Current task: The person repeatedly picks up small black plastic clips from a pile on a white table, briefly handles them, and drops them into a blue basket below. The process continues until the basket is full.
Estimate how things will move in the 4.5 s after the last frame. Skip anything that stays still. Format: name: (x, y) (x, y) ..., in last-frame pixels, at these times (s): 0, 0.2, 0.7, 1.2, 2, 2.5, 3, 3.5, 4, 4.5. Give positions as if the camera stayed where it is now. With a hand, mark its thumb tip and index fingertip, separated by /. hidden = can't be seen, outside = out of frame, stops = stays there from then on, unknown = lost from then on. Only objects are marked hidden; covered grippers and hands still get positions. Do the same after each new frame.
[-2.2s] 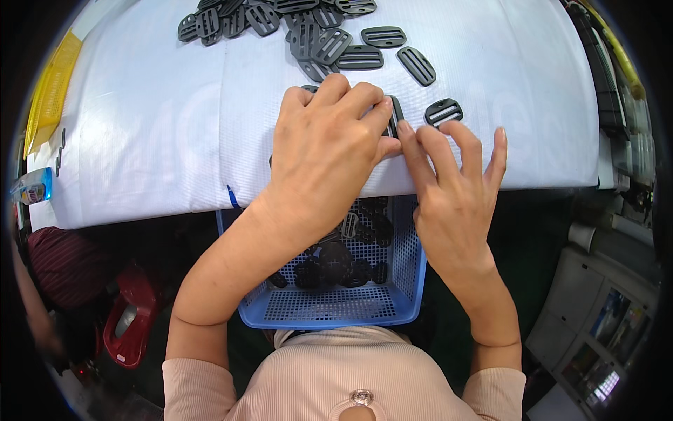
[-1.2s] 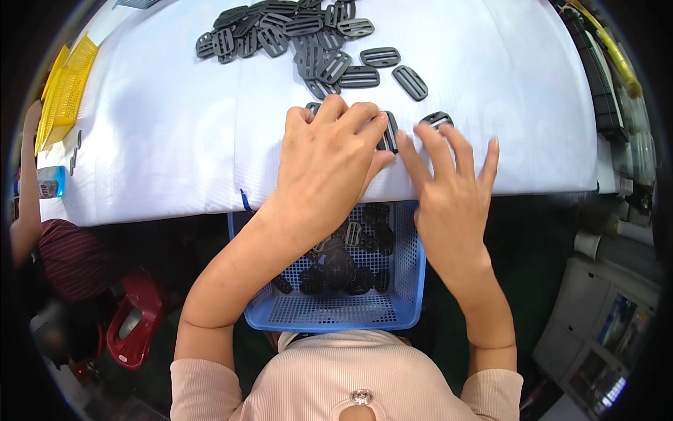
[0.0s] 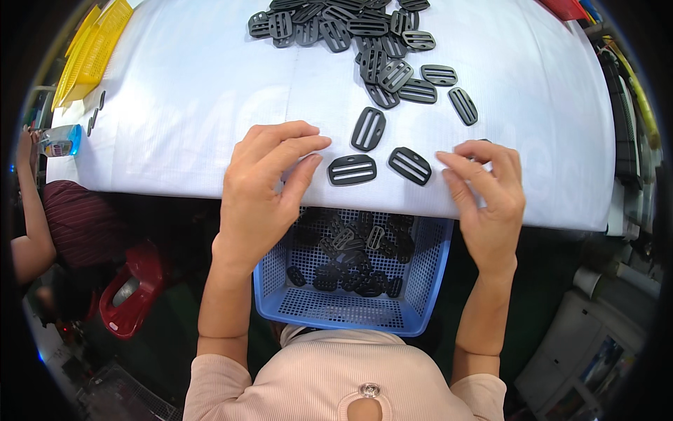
black plastic clip: (410, 165) (410, 167) (400, 179) (400, 179) (400, 179) (400, 179) (401, 179) (407, 178) stops
black plastic clip: (352, 169) (352, 169) (352, 169) (352, 169) (352, 169) (352, 169) (345, 191) (357, 179) stops
black plastic clip: (481, 144) (481, 144) (481, 144) (481, 144) (481, 144) (468, 144) (449, 159) (448, 160) (448, 157) (436, 149)
left hand: (307, 161)/(321, 139) (341, 155)/(345, 131) (370, 151)/(368, 120) (364, 145)/(373, 110) (364, 142)/(362, 108) (345, 139)/(351, 119) (328, 210)/(342, 179) (329, 153)/(338, 134) (324, 136)/(343, 118) (337, 194)/(351, 164)
right hand: (448, 176)/(446, 155) (410, 187)/(405, 161) (440, 180)/(437, 159) (416, 177)/(389, 139) (430, 188)/(409, 155) (476, 155)/(478, 143) (406, 209)/(413, 184) (446, 165)/(447, 148) (450, 167)/(453, 144) (386, 217)/(370, 193)

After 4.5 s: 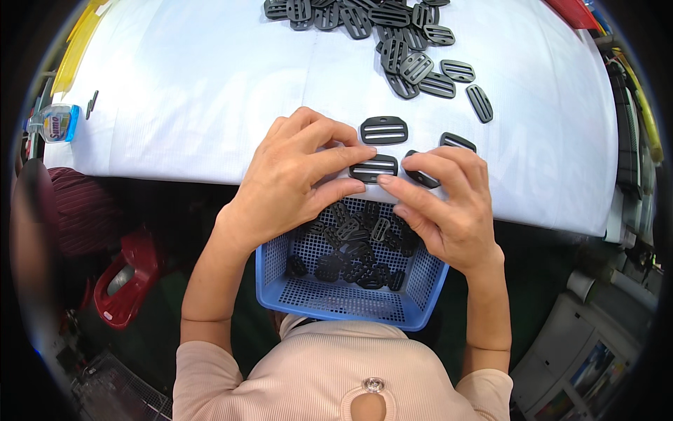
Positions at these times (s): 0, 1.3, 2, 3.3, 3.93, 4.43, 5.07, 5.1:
black plastic clip: (415, 67) (415, 67) (415, 67) (411, 160) (405, 156) stops
black plastic clip: (436, 84) (436, 84) (436, 84) (450, 156) (445, 160) stops
black plastic clip: (480, 103) (480, 103) (480, 103) (480, 103) (486, 102) (470, 132) stops
black plastic clip: (457, 71) (457, 71) (457, 71) (457, 71) (457, 71) (461, 71) (468, 95) (468, 95)
black plastic clip: (402, 84) (402, 84) (402, 84) (402, 84) (406, 83) (400, 74) (388, 106) (388, 106)
left hand: (351, 182)/(368, 152) (346, 194)/(365, 158) (399, 88)/(407, 67) (388, 163)/(398, 147) (412, 87)/(376, 71) (392, 91)/(381, 72) (384, 62)/(375, 47) (385, 63)/(375, 48)
right hand: (399, 209)/(387, 183) (439, 202)/(431, 162) (463, 122)/(460, 101) (456, 170)/(464, 161) (485, 122)/(486, 107) (471, 85)/(467, 69) (493, 98)/(490, 87) (495, 98)/(493, 87)

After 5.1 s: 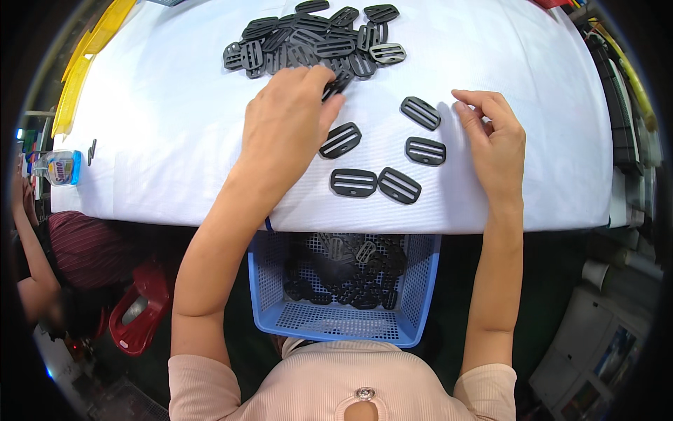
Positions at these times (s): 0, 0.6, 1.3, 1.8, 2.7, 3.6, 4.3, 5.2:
black plastic clip: (340, 140) (340, 140) (348, 149) (351, 147) (357, 154) (358, 155) (349, 161) hidden
black plastic clip: (336, 85) (329, 110) (329, 110) (329, 110) (329, 110) (329, 110) (329, 110) hidden
blue plastic basket: (342, 282) (342, 282) (342, 282) (342, 282) (342, 282) (342, 282) (342, 282) (361, 288)
left hand: (337, 95)/(327, 81) (307, 107)/(312, 95) (336, 164)/(348, 126) (350, 162)/(342, 133) (335, 158)/(361, 138) (329, 161)/(361, 140) (324, 157)/(349, 136) (289, 312)/(288, 280)
right hand: (458, 107)/(455, 95) (448, 116)/(434, 95) (383, 168)/(365, 137) (365, 187)/(361, 150) (405, 198)/(371, 172) (424, 197)/(384, 162) (436, 178)/(411, 140) (442, 305)/(448, 280)

